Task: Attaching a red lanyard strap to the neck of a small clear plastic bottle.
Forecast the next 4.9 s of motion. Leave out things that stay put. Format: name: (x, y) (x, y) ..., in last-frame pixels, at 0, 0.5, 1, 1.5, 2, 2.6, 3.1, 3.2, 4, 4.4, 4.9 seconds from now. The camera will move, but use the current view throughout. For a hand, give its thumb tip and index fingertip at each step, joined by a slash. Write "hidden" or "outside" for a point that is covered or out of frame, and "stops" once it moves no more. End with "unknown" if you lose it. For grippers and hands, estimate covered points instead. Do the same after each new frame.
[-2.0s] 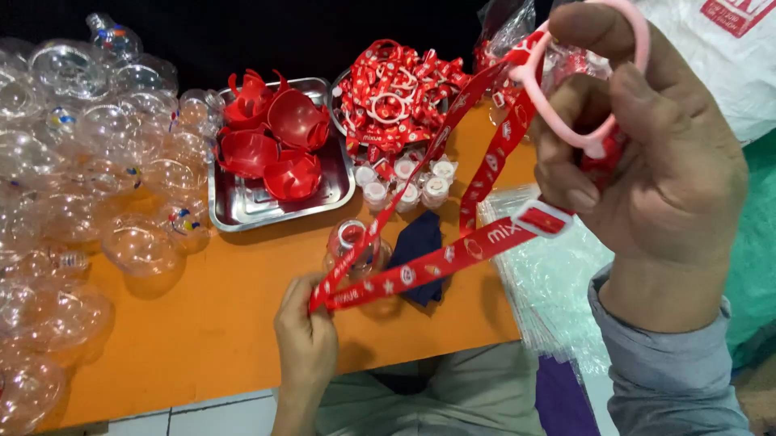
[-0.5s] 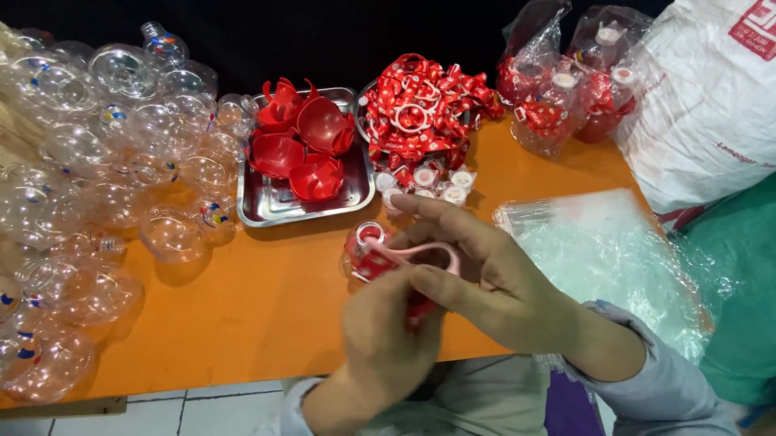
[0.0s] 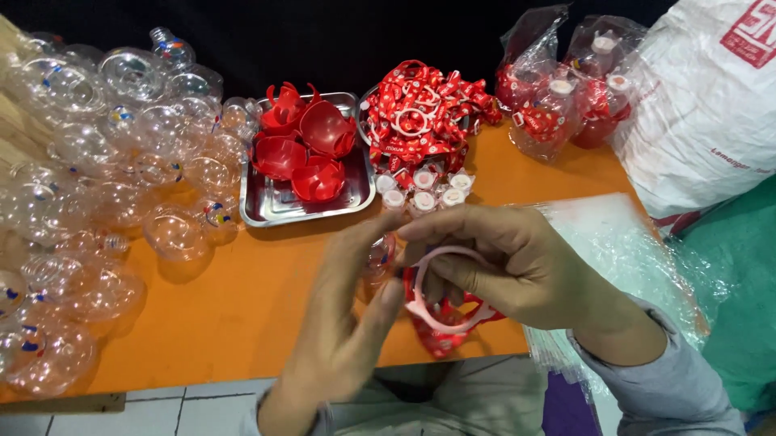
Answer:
red lanyard with pink ring: (446, 309) (382, 309) (368, 316) (365, 311) (363, 311) (368, 310) (372, 315) (373, 317) stops
left hand: (393, 286)/(397, 219) (372, 274)/(387, 275) (355, 244)/(352, 247) (356, 244)/(349, 247) (345, 241)/(345, 248) (344, 236)/(342, 250) (339, 235)/(339, 249) (337, 235)/(338, 250) (335, 242)/(339, 257) stops
right hand: (438, 264)/(403, 234) (406, 271)/(397, 272) (374, 234)/(376, 223) (378, 229)/(375, 227) (372, 228)/(373, 232) (377, 221)/(381, 230) (382, 223)/(384, 235) (382, 223)/(385, 235) (391, 238)/(392, 243) stops

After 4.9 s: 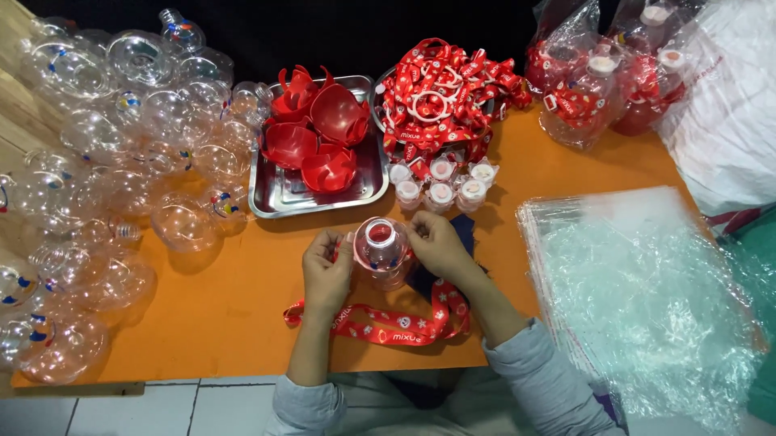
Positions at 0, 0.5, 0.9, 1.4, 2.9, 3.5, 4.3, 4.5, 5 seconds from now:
red lanyard with pink ring: (386, 317) (387, 318) (388, 315) (391, 307) (389, 309) (386, 307) (385, 310) (385, 308) (375, 304)
small clear plastic bottle: (382, 251) (382, 251) (382, 251) (382, 251) (377, 267) (381, 265) (380, 262) (384, 260) (391, 254)
left hand: (350, 234)/(350, 248) (356, 241)/(353, 257) (357, 241)/(357, 258) (338, 235)/(358, 242) (410, 283)/(369, 235) (406, 279)/(372, 236) (408, 277)/(373, 240) (394, 285)/(366, 245) (363, 256)/(361, 269)
right hand: (407, 233)/(407, 238) (403, 227)/(403, 235) (402, 222)/(400, 231) (417, 211)/(409, 233) (405, 262)/(411, 272) (409, 242)/(411, 251) (389, 289)/(388, 214) (379, 295)/(377, 228) (377, 286)/(379, 224)

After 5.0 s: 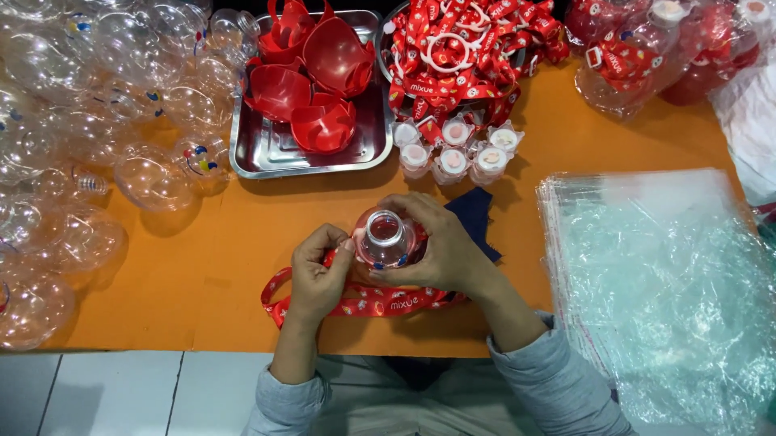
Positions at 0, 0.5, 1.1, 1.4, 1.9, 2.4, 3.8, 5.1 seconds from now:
red lanyard with pink ring: (364, 298) (364, 300) (338, 298) (317, 319) (321, 330) (339, 323) (318, 328) (342, 320)
left hand: (354, 240)/(352, 254) (345, 230)/(347, 243) (265, 275)/(265, 271) (218, 303)/(226, 299) (269, 347)/(253, 341) (351, 283)/(336, 258) (315, 292)/(292, 289) (263, 273)/(256, 285)
right hand: (367, 281)/(374, 207) (368, 281)/(376, 207) (373, 263)/(387, 196) (368, 269)/(384, 201) (370, 269)/(392, 189) (366, 299)/(372, 271) (315, 269)/(312, 261) (379, 324)/(373, 317)

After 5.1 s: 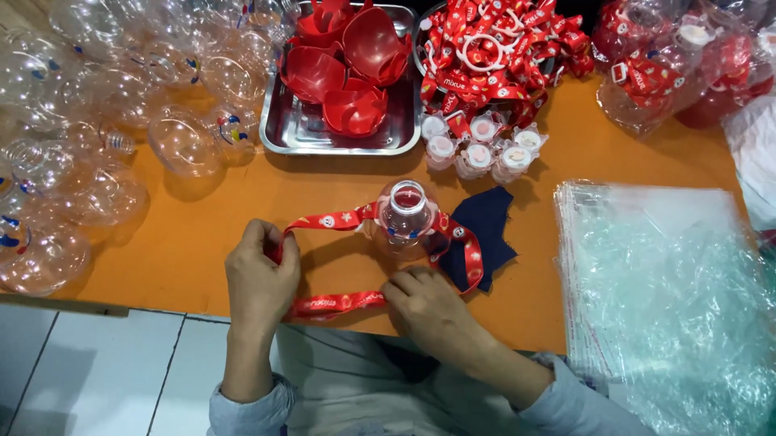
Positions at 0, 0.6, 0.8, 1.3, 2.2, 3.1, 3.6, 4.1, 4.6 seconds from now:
red lanyard with pink ring: (361, 291) (372, 281) (368, 279) (360, 272) (401, 298) (366, 281) (363, 307) (395, 319) (398, 321)
left hand: (287, 238)/(279, 249) (307, 242)/(325, 230) (332, 253)/(355, 231) (269, 206)/(293, 188) (399, 318)/(392, 313) (319, 291)/(316, 308) (314, 321)/(299, 352) (386, 371)/(355, 394) (401, 364)/(362, 382)
right hand: (395, 301)/(389, 294) (404, 316)/(406, 281) (343, 305)/(350, 247) (374, 330)/(377, 339) (408, 342)/(407, 354) (426, 290)/(421, 262) (418, 288)/(432, 273) (470, 267)/(446, 260) (417, 262)/(435, 251)

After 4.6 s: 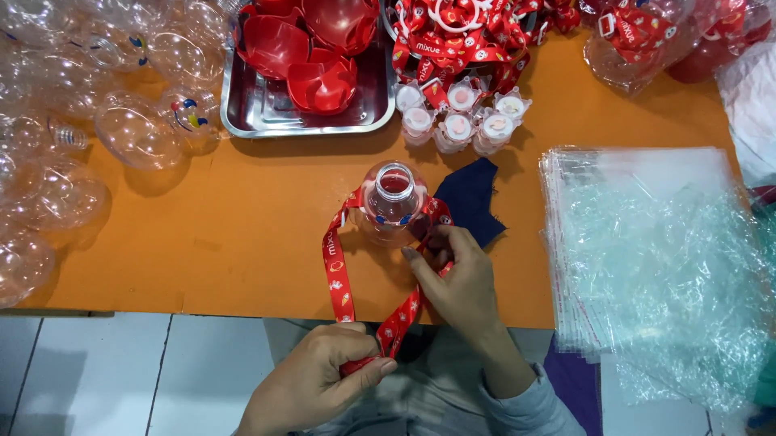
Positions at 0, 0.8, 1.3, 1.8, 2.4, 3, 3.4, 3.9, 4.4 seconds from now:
red lanyard with pink ring: (390, 315) (374, 274) (375, 277) (376, 275) (345, 267) (411, 247) (409, 248) (395, 240) (399, 244)
small clear plastic bottle: (392, 201) (392, 201) (392, 201) (392, 201) (399, 203) (403, 180) (408, 189) stops
left hand: (394, 361)/(355, 381) (327, 309)/(301, 341) (356, 313)/(330, 341) (350, 301)/(321, 329) (416, 252)/(414, 255) (406, 231)/(407, 231) (388, 231)/(399, 228) (407, 230)/(403, 220) (406, 234)/(403, 229)
right hand: (407, 251)/(425, 238) (444, 225)/(439, 216) (431, 206)/(427, 190) (440, 194)/(433, 207) (433, 207)/(433, 218) (434, 204)/(428, 207) (450, 210)/(442, 217) (456, 211)/(427, 209) (437, 209)/(432, 202)

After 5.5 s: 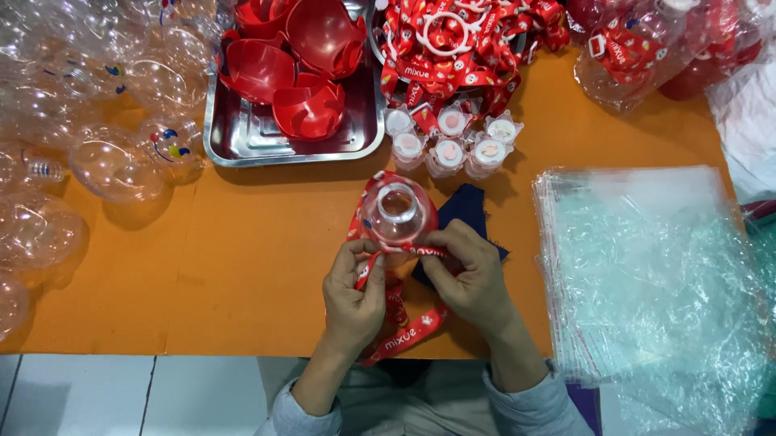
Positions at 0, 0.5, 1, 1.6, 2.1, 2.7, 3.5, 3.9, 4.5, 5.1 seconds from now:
red lanyard with pink ring: (394, 288) (397, 291) (397, 285) (403, 294) (406, 298) stops
left hand: (381, 256)/(387, 254) (391, 256)/(392, 257) (405, 261)/(407, 260) (391, 265)/(382, 268) (390, 273)/(389, 285) (392, 265)/(392, 277) (395, 271)/(379, 291) (395, 259)/(392, 256) (387, 264)/(388, 272) (385, 265)/(393, 263)
right hand: (421, 250)/(418, 247) (430, 245)/(430, 251) (417, 241)/(423, 250) (412, 251)/(412, 261) (415, 257)/(409, 267) (415, 256)/(404, 263) (422, 257)/(412, 268) (415, 253)/(405, 259) (412, 258)/(425, 267) (411, 263)/(421, 265)

